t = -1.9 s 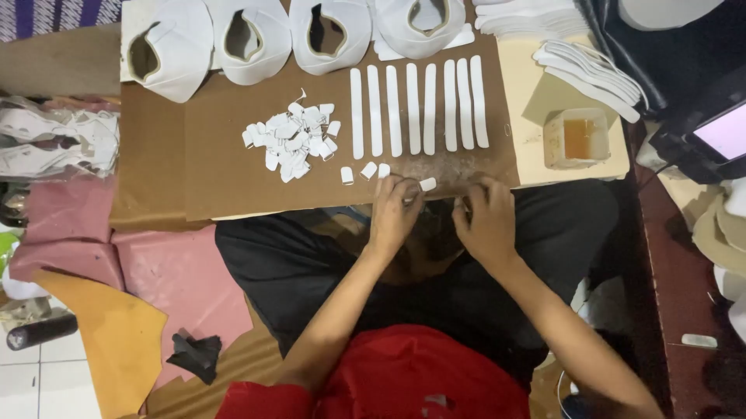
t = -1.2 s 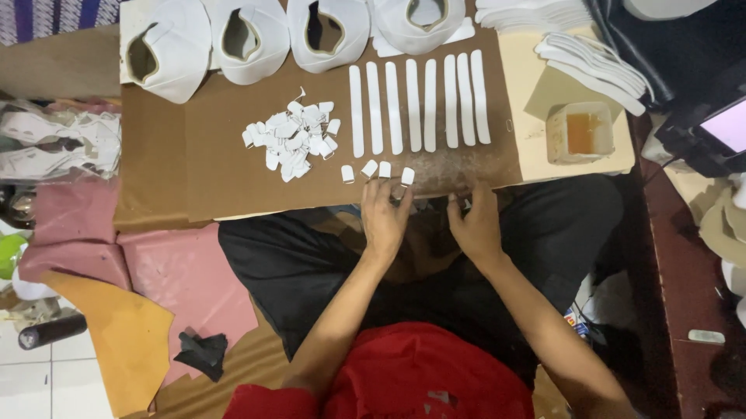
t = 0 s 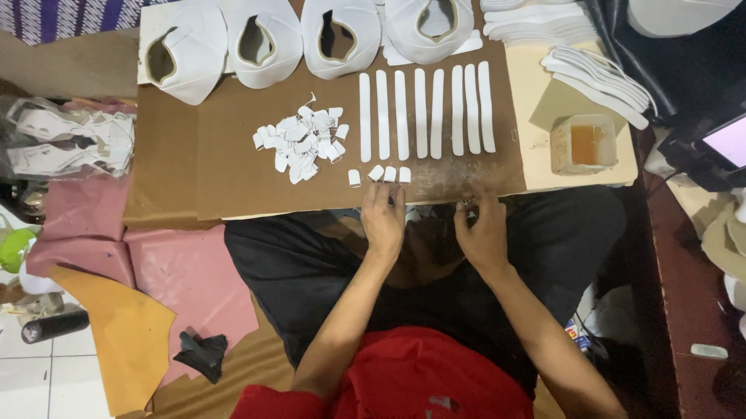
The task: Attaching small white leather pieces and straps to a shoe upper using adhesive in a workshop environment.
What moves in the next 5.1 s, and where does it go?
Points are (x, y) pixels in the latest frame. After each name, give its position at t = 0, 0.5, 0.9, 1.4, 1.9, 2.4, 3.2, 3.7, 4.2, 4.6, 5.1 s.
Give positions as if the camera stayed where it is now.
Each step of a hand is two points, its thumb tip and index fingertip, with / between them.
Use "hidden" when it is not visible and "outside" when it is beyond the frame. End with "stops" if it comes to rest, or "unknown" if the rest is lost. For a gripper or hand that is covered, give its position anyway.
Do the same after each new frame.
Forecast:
small white leather tab with metal ring: hidden hidden hidden (353, 135) (460, 186) stops
left hand: (403, 188)/(398, 189) (319, 131)/(315, 120) (322, 124)/(324, 121) (331, 142)/(347, 143) (446, 185)/(436, 205) (453, 191)/(453, 182) stops
right hand: (462, 205)/(468, 184) (576, 176)/(600, 152) (595, 174)/(617, 154) (594, 161)/(608, 150) (581, 150)/(580, 154) (602, 165)/(604, 165) (475, 204)/(468, 184) (470, 216)/(467, 198) (474, 211)/(463, 188) (471, 218)/(459, 188) (472, 217)/(471, 201)

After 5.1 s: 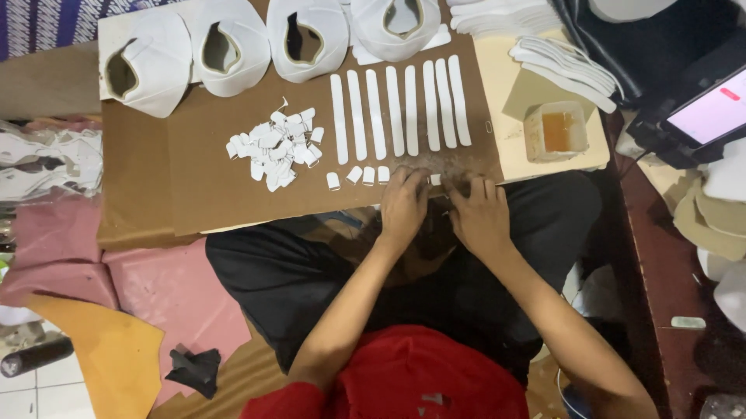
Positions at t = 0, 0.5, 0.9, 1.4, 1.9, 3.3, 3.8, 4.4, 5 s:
small white leather tab with metal ring: (435, 179) (432, 181) (407, 178) (396, 171) stops
left hand: (427, 186)/(430, 176) (428, 188)/(423, 188) (399, 189)/(401, 188) (342, 209)/(345, 213) (268, 189)/(269, 194) (435, 198)/(440, 193) (434, 189)/(440, 180) (439, 183)/(439, 174) (438, 188)/(435, 179)
right hand: (452, 209)/(450, 193) (450, 196)/(476, 172) (413, 182)/(438, 167) (403, 177)/(423, 157) (403, 177)/(415, 156) (548, 161)/(563, 150) (547, 142)/(558, 146) (564, 158)/(568, 151) (458, 192)/(457, 185)

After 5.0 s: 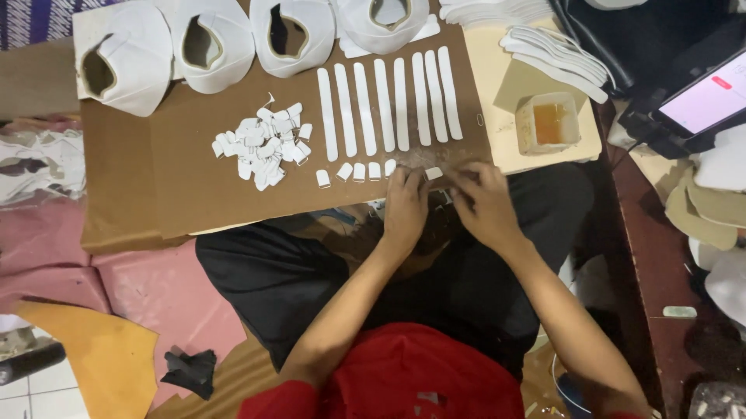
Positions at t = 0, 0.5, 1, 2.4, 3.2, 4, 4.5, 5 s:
small white leather tab with metal ring: (434, 173) (432, 173) (432, 173) (417, 177) (402, 166) stops
left hand: (429, 183)/(425, 174) (425, 180)/(424, 172) (426, 181)/(423, 173) (415, 187)/(410, 186) (312, 211)/(322, 223) (252, 130)/(250, 124) (235, 118)/(234, 119) (230, 109)/(233, 109)
right hand: (448, 187)/(448, 180) (448, 196)/(444, 182) (451, 194)/(438, 176) (422, 183)/(446, 161) (403, 172)/(426, 157) (482, 159)/(501, 142) (540, 147)/(560, 132) (535, 134)/(546, 134)

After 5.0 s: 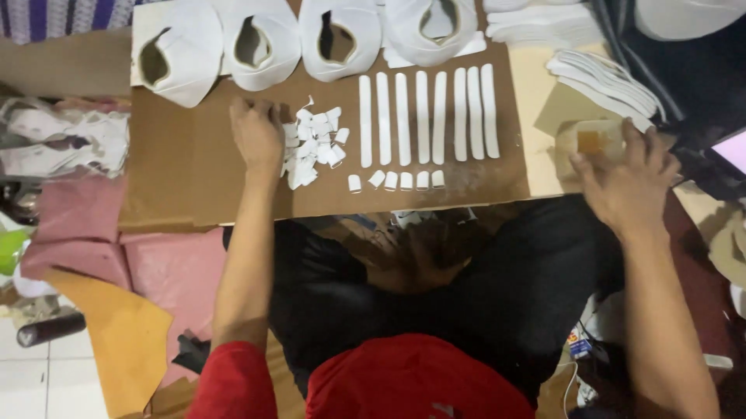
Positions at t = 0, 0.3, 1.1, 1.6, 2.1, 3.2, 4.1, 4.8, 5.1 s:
small white leather tab with metal ring: hidden (377, 155) (476, 189) (475, 189) (476, 188) (477, 189) (462, 182) (449, 178) (450, 178)
left hand: (272, 108)/(275, 108) (374, 167)/(364, 160) (476, 198)/(469, 177) (468, 194)/(468, 184) (466, 194)/(467, 183) (467, 195)/(469, 187) (456, 198)/(452, 193) (422, 231)/(426, 244) (418, 236)/(425, 231)
right hand: (576, 160)/(586, 160) (588, 170)/(594, 171) (613, 191)/(644, 168) (489, 215)/(484, 191) (486, 222)/(481, 194) (497, 221)/(490, 201) (467, 191)/(494, 174) (456, 185)/(483, 173) (458, 182)/(485, 169)

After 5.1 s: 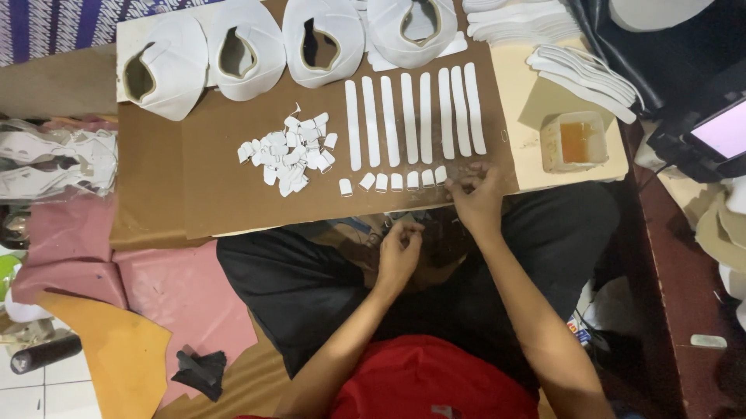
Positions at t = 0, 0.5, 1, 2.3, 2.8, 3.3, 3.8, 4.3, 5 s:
left hand: (415, 235)/(421, 230) (407, 232)/(412, 226) (290, 145)/(293, 136) (471, 206)/(486, 194) (478, 201)/(476, 190) (477, 195)/(473, 189) (473, 189)/(473, 173) (472, 192)/(469, 184) (470, 189)/(470, 187)
right hand: (451, 180)/(476, 166) (448, 186)/(467, 173) (467, 179)/(482, 173) (582, 162)/(593, 147) (579, 155)/(584, 156) (598, 175)/(601, 169) (609, 183)/(619, 166) (492, 206)/(484, 182) (496, 214)/(480, 186)

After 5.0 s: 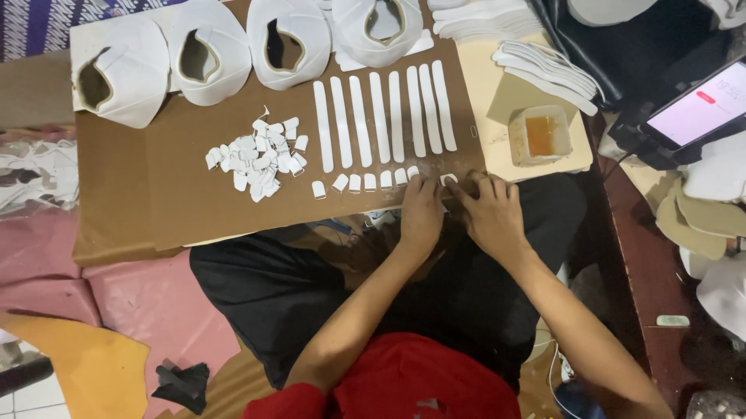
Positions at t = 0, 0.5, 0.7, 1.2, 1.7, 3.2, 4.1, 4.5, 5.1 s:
square plastic glue container: (539, 135) (539, 135) (539, 135) (539, 135) (539, 135) (535, 142) (511, 122) stops
left hand: (439, 186)/(438, 184) (440, 187)/(440, 179) (440, 189)/(441, 177) (442, 188)/(439, 181) (437, 192)/(432, 191) (496, 152)/(527, 105) (511, 160)/(519, 87) (505, 158)/(515, 93) (508, 160)/(513, 94)
right hand: (466, 209)/(448, 182) (466, 204)/(446, 178) (469, 206)/(457, 185) (472, 217)/(466, 201) (446, 186)/(468, 168) (540, 175)/(620, 113) (536, 157)/(539, 125) (517, 153)/(527, 129) (533, 160)/(525, 137)

